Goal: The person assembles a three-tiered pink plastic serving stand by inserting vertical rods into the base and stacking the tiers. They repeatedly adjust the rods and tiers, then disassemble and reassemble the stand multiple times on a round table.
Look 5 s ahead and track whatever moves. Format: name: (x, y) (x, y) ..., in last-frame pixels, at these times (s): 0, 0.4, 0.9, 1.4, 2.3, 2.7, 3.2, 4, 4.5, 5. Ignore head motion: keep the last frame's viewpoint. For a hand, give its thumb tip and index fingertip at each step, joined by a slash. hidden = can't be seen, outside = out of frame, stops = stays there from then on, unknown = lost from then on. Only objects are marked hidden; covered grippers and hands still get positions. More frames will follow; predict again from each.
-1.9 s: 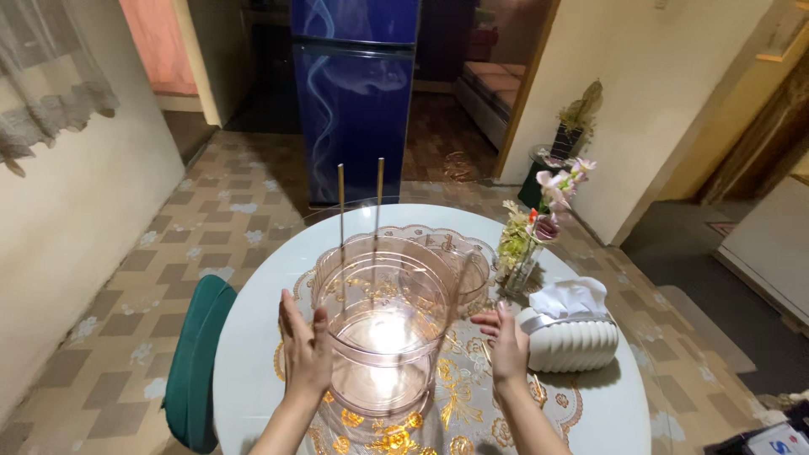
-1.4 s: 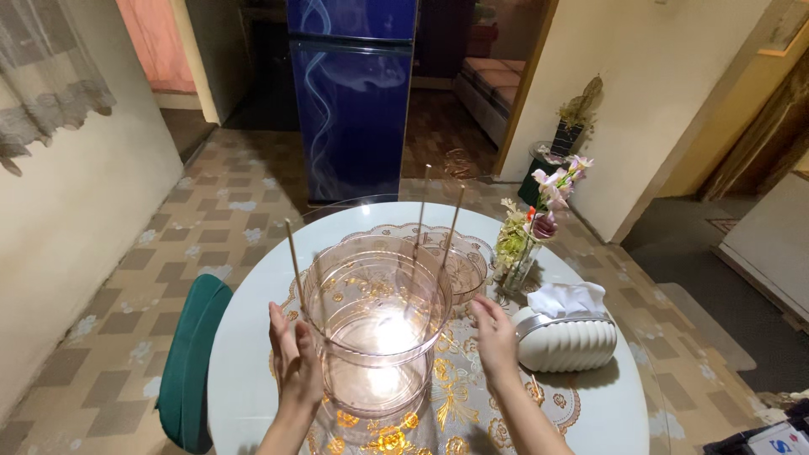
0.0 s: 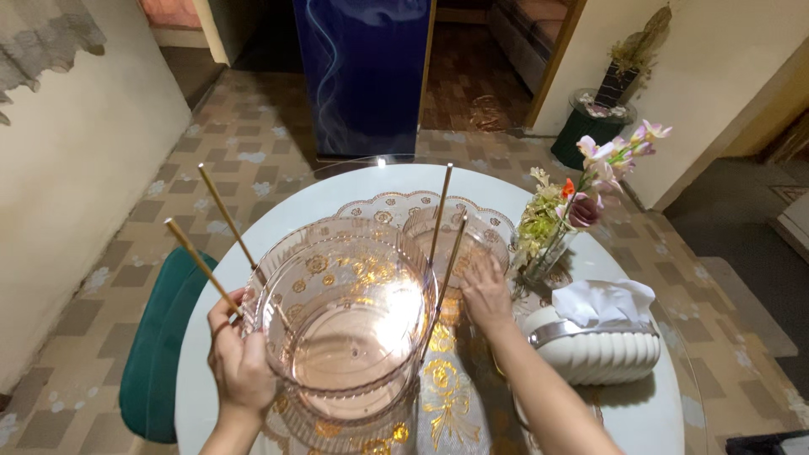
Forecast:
pink two-tier stand with gold rods: (346, 329) (341, 332) (349, 342) (361, 354) outside outside (363, 392) (365, 389) (378, 364) (378, 364)
round pink ribbed tray: (458, 250) (470, 225) (530, 200) (553, 105) (363, 262) (387, 234) (407, 253) (420, 250) (407, 258) (412, 251)
left hand: (252, 330)/(238, 296) (249, 335)/(236, 299) (261, 328)/(252, 301) (296, 332)/(258, 303) (324, 320)/(321, 282) (355, 311)/(352, 257) (243, 307)/(155, 210) (171, 330)/(100, 268) (279, 273)/(268, 214) (299, 302)/(292, 263)
right hand: (469, 286)/(464, 279) (486, 274)/(481, 259) (538, 281)/(532, 274) (582, 256)/(570, 231) (487, 375)/(491, 286) (419, 331)/(441, 291) (482, 313)/(510, 280) (526, 317)/(578, 273) (534, 304)/(582, 262) (546, 286)/(573, 234)

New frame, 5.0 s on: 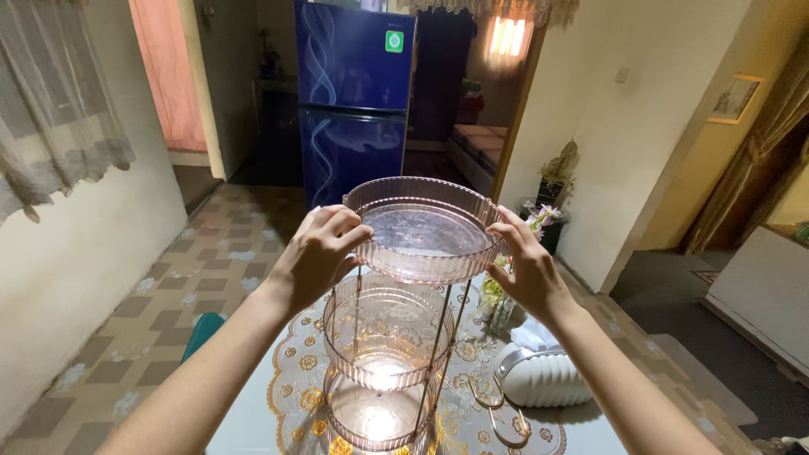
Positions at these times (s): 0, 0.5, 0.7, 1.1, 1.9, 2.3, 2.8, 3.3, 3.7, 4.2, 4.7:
round pink ribbed tray: (421, 230) (408, 223) (406, 219) (418, 208) (422, 216) (420, 216) (416, 218) stops
left hand: (365, 262)/(370, 234) (332, 241)/(344, 206) (325, 236)/(334, 197) (367, 259)/(371, 212) (394, 269)/(396, 241) stops
right hand: (487, 265)/(492, 231) (482, 255)/(477, 225) (476, 247)/(479, 214) (455, 257)/(443, 218) (489, 260)/(489, 209) (487, 253)/(489, 229) (480, 252)/(483, 230) (478, 253)/(480, 234) (480, 254)/(479, 230) (475, 271)/(481, 276) (452, 290)/(444, 286)

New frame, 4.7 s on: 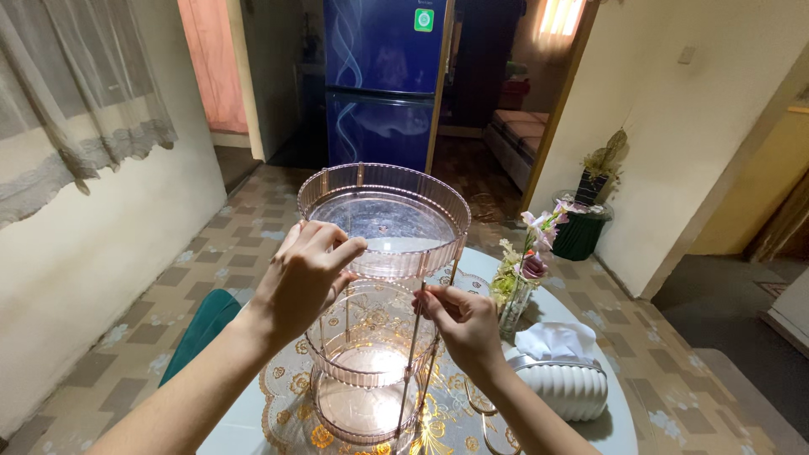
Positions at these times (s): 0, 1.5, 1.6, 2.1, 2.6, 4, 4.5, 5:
left hand: (354, 276)/(362, 247) (350, 282)/(358, 251) (350, 282)/(358, 251) (359, 283)/(363, 245) (290, 231)/(294, 203) (349, 290)/(369, 246) stops
right hand: (426, 297)/(420, 291) (424, 299)/(419, 295) (435, 294)/(429, 294) (396, 311)/(398, 254) (450, 269)/(456, 238) (415, 303)/(413, 296) (414, 302)/(415, 297) (420, 303)/(422, 296)

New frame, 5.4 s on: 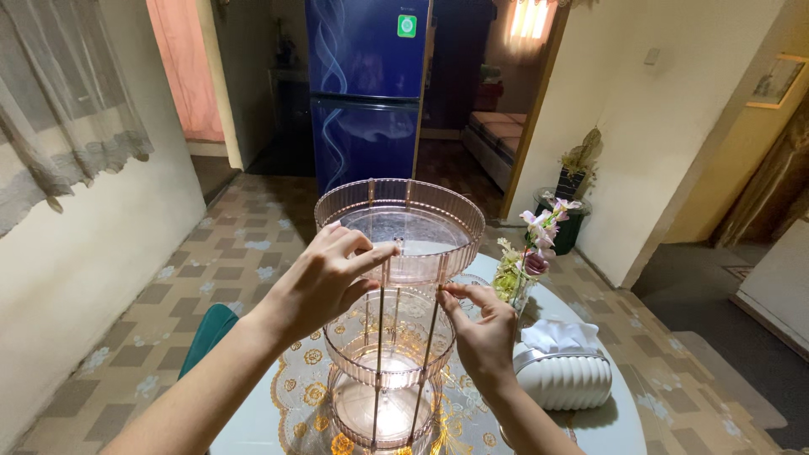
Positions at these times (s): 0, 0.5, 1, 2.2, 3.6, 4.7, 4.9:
pink two-tier stand with gold rods: (387, 364) (389, 363) (389, 364) (391, 364) (444, 374) (472, 402) (471, 404)
round pink ribbed tray: (399, 233) (402, 231) (401, 232) (400, 236) (349, 253) (288, 381) (288, 385)
left hand: (378, 287)/(396, 247) (382, 285)/(400, 247) (381, 287)/(402, 250) (351, 381)/(355, 358) (344, 312)/(303, 263) (297, 333)/(310, 319) (294, 343)/(306, 325)
right hand: (443, 296)/(445, 288) (418, 316)/(414, 312) (388, 307)/(389, 308) (433, 381)/(442, 342) (469, 302)/(464, 286) (407, 341)/(419, 320) (403, 347)/(421, 324)

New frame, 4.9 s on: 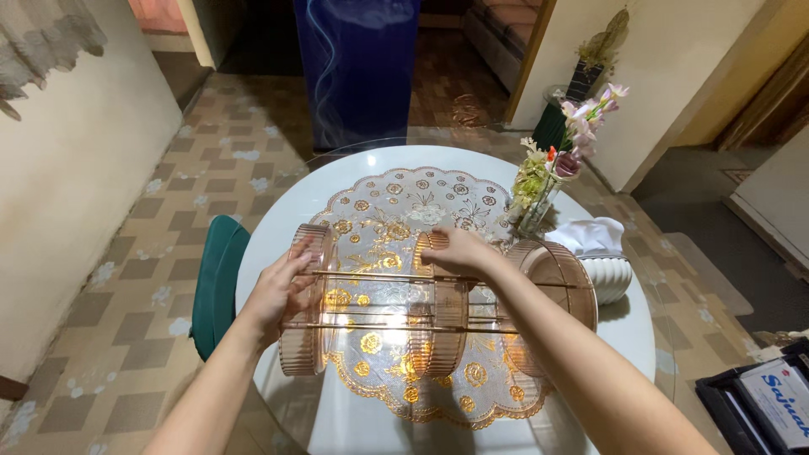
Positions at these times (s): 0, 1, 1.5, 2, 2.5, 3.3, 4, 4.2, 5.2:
pink two-tier stand with gold rods: (493, 307) (511, 317) (550, 340) (560, 332) (556, 321) (551, 298) (536, 284) (529, 289) (550, 310)
round pink ribbed tray: (306, 300) (326, 306) (363, 328) (373, 328) (376, 313) (380, 295) (377, 289) (376, 291) (387, 331)
gold U-shaped handle: (510, 291) (510, 291) hidden hidden hidden hidden (426, 254) (420, 250) (418, 238)
gold U-shaped handle: (537, 321) (537, 321) (537, 321) (537, 321) (537, 321) (489, 291) (452, 268) (449, 260) (444, 253)
left hand: (306, 257)/(315, 237) (313, 278)/(325, 254) (361, 300)/(367, 275) (372, 303)/(371, 279) (383, 293)/(383, 263) (379, 293)/(380, 265) (379, 293)/(380, 264) (378, 289)/(378, 263) (381, 289)/(385, 272)
right hand: (422, 256)/(436, 231) (576, 280)/(598, 262) (617, 301)/(628, 299) (595, 282)/(628, 254) (488, 268)/(501, 284) (495, 297)/(500, 294) (441, 265)/(434, 261) (441, 248)/(438, 249) (419, 322)/(422, 316)

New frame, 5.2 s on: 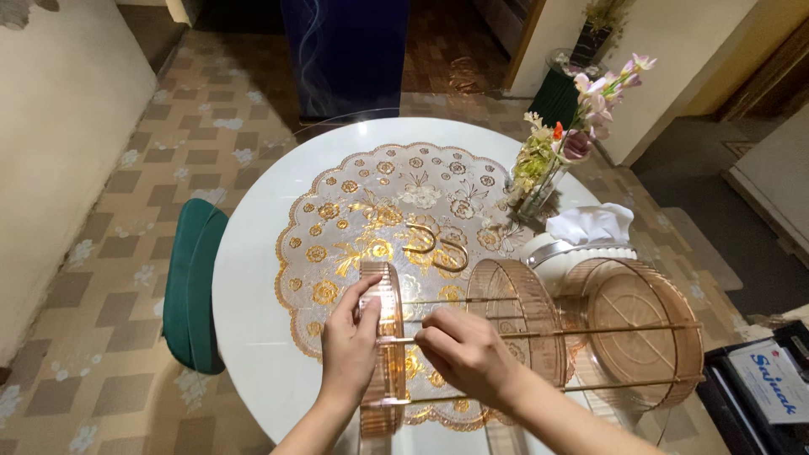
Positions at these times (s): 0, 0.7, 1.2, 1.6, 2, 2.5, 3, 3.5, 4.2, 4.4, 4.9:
left hand: (375, 299)/(381, 279) (412, 377)/(375, 291) (411, 380)/(377, 291) (412, 379)/(375, 291) (410, 375)/(375, 290) (407, 370)/(375, 289) stops

